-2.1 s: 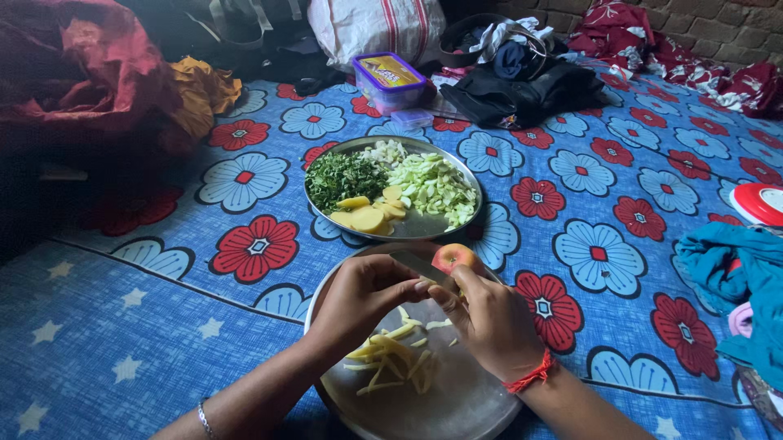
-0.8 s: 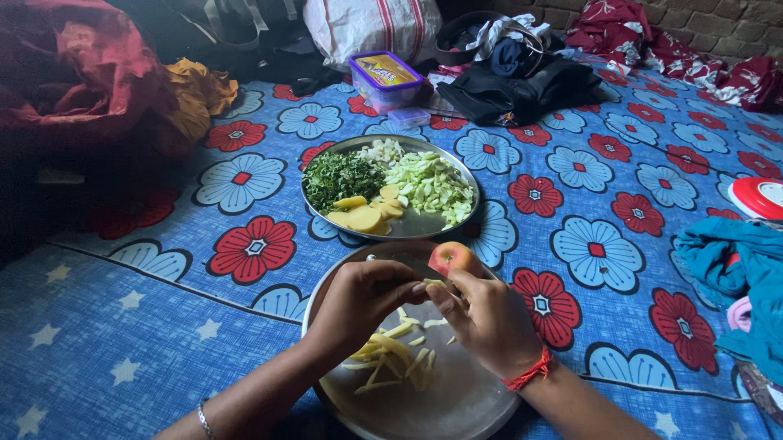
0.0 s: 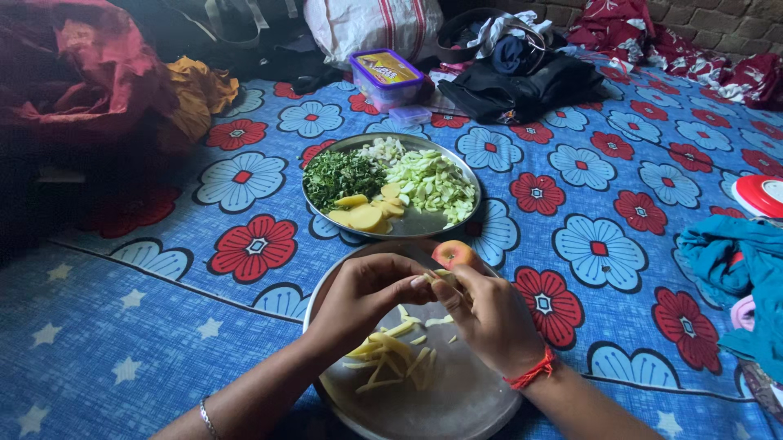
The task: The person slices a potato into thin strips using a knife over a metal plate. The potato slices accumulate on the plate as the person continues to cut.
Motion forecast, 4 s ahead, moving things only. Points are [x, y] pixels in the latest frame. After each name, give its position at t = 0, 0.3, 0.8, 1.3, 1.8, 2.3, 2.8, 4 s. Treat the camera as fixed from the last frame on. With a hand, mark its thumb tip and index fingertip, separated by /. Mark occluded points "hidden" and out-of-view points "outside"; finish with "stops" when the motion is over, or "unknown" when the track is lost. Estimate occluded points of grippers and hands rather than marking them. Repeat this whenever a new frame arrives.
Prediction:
small kitchen knife: [443, 274] [442, 277] [432, 275] [429, 276] [424, 279] [429, 282] [432, 273] [427, 285]
left hand: [421, 283]/[428, 281] [418, 284]/[423, 283] [424, 291]/[423, 288] [425, 283]/[420, 287] [428, 284]/[418, 289] [421, 286]/[422, 282] [384, 276]/[384, 264] [369, 238]/[372, 225]
right hand: [434, 285]/[449, 286] [431, 286]/[450, 284] [427, 288]/[455, 266] [424, 291]/[457, 278] [428, 297]/[453, 291] [438, 289]/[456, 287] [451, 286]/[460, 275] [443, 291]/[455, 287]

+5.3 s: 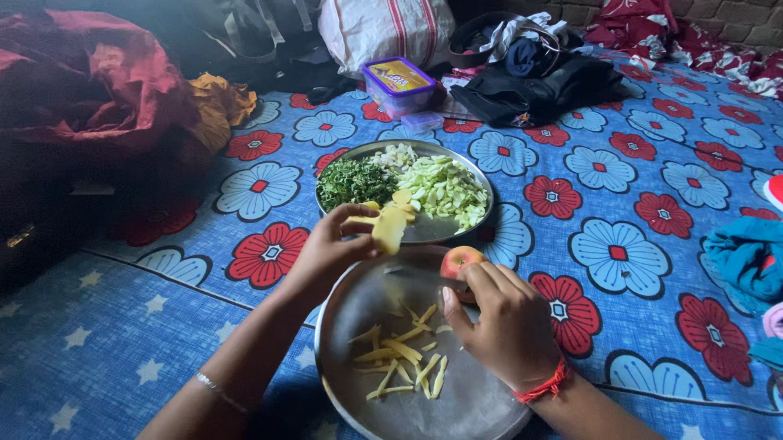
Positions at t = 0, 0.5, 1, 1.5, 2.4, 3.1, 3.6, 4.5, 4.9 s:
small kitchen knife: [440, 281] [450, 267] [442, 272] [442, 276] [432, 280] [435, 309] [429, 302] [439, 336] [440, 269]
large oval potato slice: [389, 229] [411, 281] [419, 303] [417, 305] [419, 310] [431, 311] [431, 308] [415, 292] [419, 305]
left hand: [373, 241]/[376, 214] [401, 268]/[415, 265] [419, 289]/[432, 290] [429, 284]/[437, 296] [425, 284]/[435, 288] [440, 285]/[451, 281] [439, 285]/[450, 276] [419, 267]/[433, 271] [421, 272]/[435, 286]
right hand: [446, 292]/[462, 284] [416, 334]/[448, 256] [412, 348]/[445, 261] [427, 311]/[451, 274] [436, 297]/[458, 290] [415, 356]/[433, 302] [412, 349]/[443, 298] [413, 351]/[451, 316] [409, 350]/[443, 259]

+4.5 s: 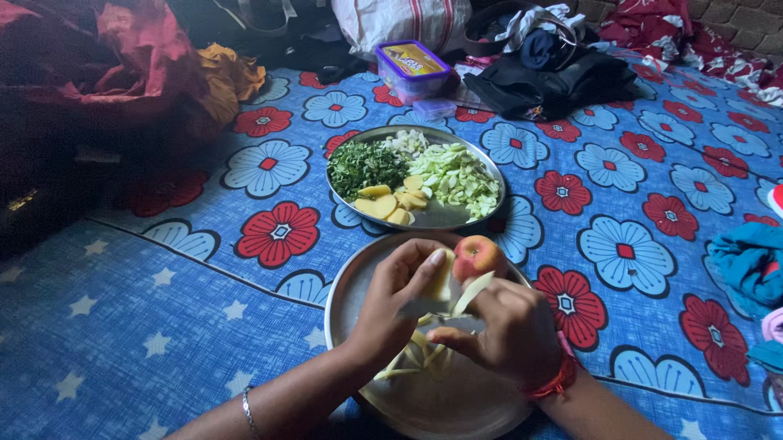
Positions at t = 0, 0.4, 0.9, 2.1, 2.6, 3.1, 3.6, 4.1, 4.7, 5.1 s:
small kitchen knife: [455, 324] [460, 257] [461, 260] [462, 260] [462, 260] [457, 262] [446, 283] [445, 298] [425, 327] [463, 260]
large oval potato slice: [438, 279] [440, 291] [436, 293] [441, 296] [442, 296] [442, 296] [444, 298] [450, 305] [437, 288] [433, 290]
left hand: [440, 254]/[452, 259] [441, 259]/[453, 273] [441, 256]/[454, 276] [445, 263]/[462, 276] [447, 260]/[460, 279] [446, 265]/[460, 279] [455, 259]/[465, 275] [464, 264]/[472, 278] [445, 254]/[453, 267] [434, 255]/[449, 272]
right hand: [429, 337]/[467, 304] [427, 335]/[463, 248] [431, 318]/[469, 249] [435, 309]/[470, 256] [438, 309]/[470, 258] [438, 308]/[475, 272] [442, 313]/[464, 293] [432, 345]/[464, 308] [429, 343]/[457, 315] [436, 320]/[471, 251]

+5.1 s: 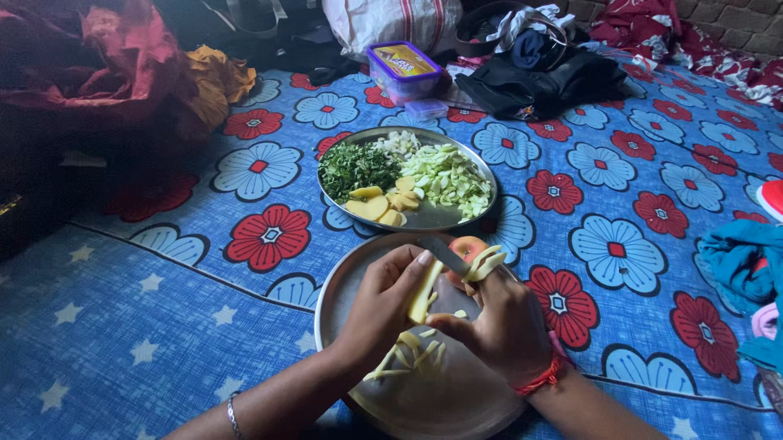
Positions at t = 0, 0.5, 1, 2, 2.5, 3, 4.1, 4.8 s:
small kitchen knife: [453, 260] [453, 262] [448, 264] [428, 284] [430, 291] [430, 307] [419, 320] [433, 303]
large oval potato slice: [423, 291] [431, 300] [432, 303] [430, 304] [436, 306] [442, 298] [431, 277] [411, 263]
left hand: [424, 256]/[439, 273] [435, 264]/[452, 275] [438, 267]/[450, 284] [441, 259]/[445, 280] [447, 258]/[453, 278] [453, 261]/[454, 284] [429, 256]/[447, 253] [417, 253]/[426, 240]
right hand: [426, 321]/[461, 252] [436, 304]/[462, 258] [442, 290]/[468, 268] [439, 298]/[467, 298] [416, 339]/[460, 298] [422, 335]/[454, 304] [425, 332]/[449, 313] [433, 325]/[445, 301]

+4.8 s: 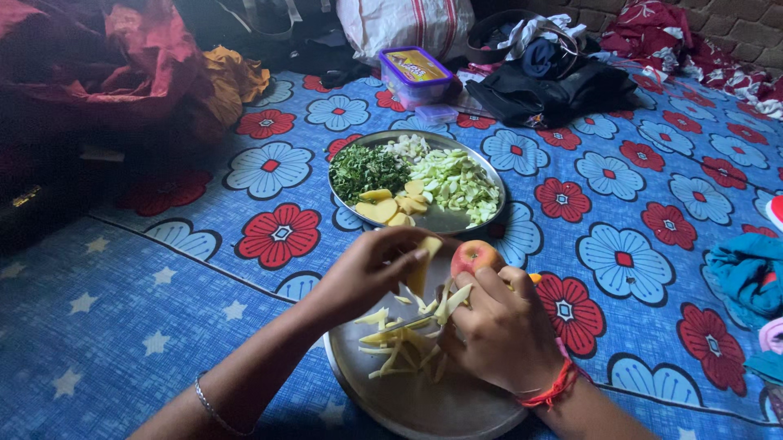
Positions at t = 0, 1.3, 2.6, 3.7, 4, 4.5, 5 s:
small kitchen knife: [440, 306] hidden [471, 265] [448, 283] [448, 283] [446, 283] [447, 273]
large oval potato slice: [420, 265] [417, 266] [424, 298] [428, 315] [428, 315] [430, 311] [437, 305]
left hand: [426, 255]/[435, 243] [414, 258]/[424, 246] [425, 280]/[441, 280] [436, 292]/[443, 312] [435, 293]/[445, 306] [436, 297]/[450, 295] [436, 283]/[450, 288]
right hand: [440, 327]/[453, 305] [461, 301]/[476, 280] [443, 301]/[480, 253] [441, 303]/[474, 290] [442, 301]/[478, 292] [445, 300]/[479, 293] [421, 339]/[472, 285]

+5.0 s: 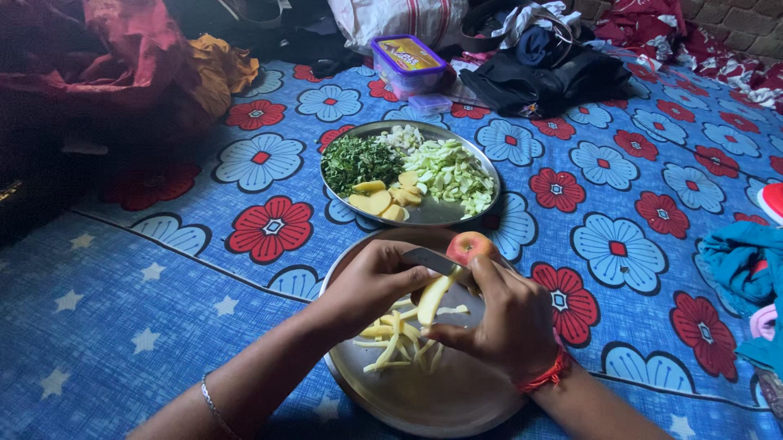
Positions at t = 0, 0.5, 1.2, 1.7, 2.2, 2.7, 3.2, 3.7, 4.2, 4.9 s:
small kitchen knife: [443, 264] [443, 271] [451, 279] [464, 254] [459, 257] [459, 262] [452, 267] [438, 272] [443, 273] [451, 277]
large oval potato slice: [433, 297] [440, 298] [433, 279] [434, 290] [436, 293] [434, 296] [434, 299] [427, 293] [438, 299] [449, 302]
left hand: [432, 275]/[446, 280] [437, 280]/[456, 270] [433, 253]/[452, 251] [433, 266]/[450, 265] [439, 269]/[459, 276] [437, 275]/[451, 283] [441, 278]/[453, 285] [435, 280]/[452, 276] [436, 287]/[453, 290] [446, 290]/[467, 278]
right hand: [418, 331]/[469, 276] [419, 337]/[464, 264] [453, 309]/[468, 275] [437, 300]/[470, 263] [440, 289]/[459, 244] [440, 290]/[464, 249] [444, 286]/[471, 265] [440, 289]/[475, 284] [418, 335]/[471, 285] [422, 331]/[469, 278]

